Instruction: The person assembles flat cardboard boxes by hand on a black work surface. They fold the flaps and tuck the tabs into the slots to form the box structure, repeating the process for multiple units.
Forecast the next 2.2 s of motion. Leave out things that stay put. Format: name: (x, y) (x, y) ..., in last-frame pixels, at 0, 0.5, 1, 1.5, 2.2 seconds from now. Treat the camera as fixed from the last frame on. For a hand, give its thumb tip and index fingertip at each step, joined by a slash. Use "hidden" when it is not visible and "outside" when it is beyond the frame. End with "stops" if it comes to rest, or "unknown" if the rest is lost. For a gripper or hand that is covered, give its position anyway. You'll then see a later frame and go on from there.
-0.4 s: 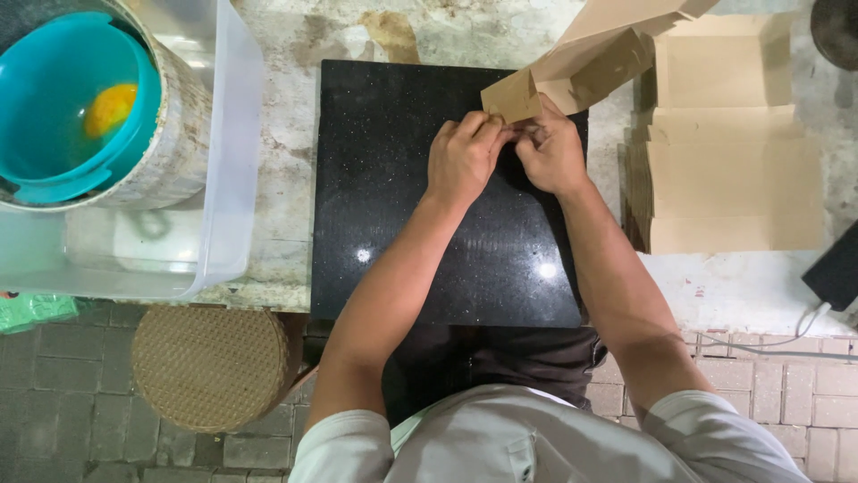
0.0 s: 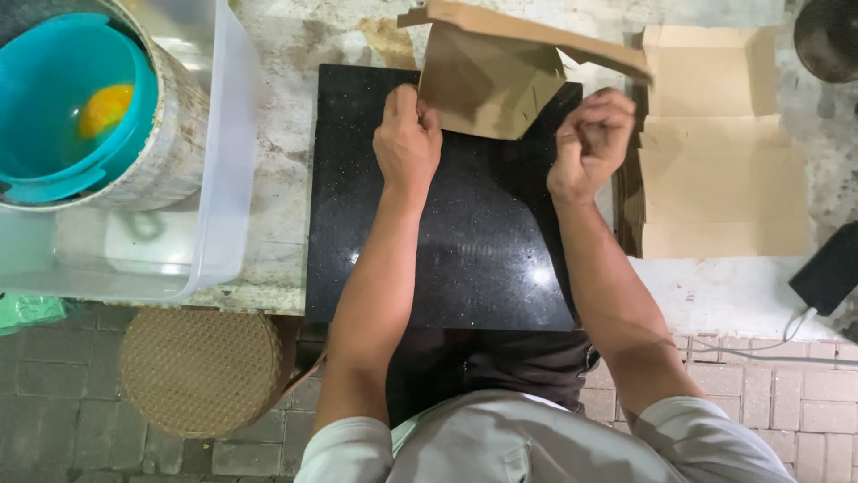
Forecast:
brown cardboard box: (491, 75) (471, 78) (444, 101) (451, 117) (448, 115)
left hand: (416, 109)/(414, 113) (484, 90)/(475, 76) (485, 88)/(489, 85) (500, 123)/(503, 118) (500, 102)/(500, 109)
right hand: (571, 124)/(578, 117) (515, 115)/(541, 66) (512, 113)/(508, 116) (513, 115)/(511, 125) (509, 122)/(513, 131)

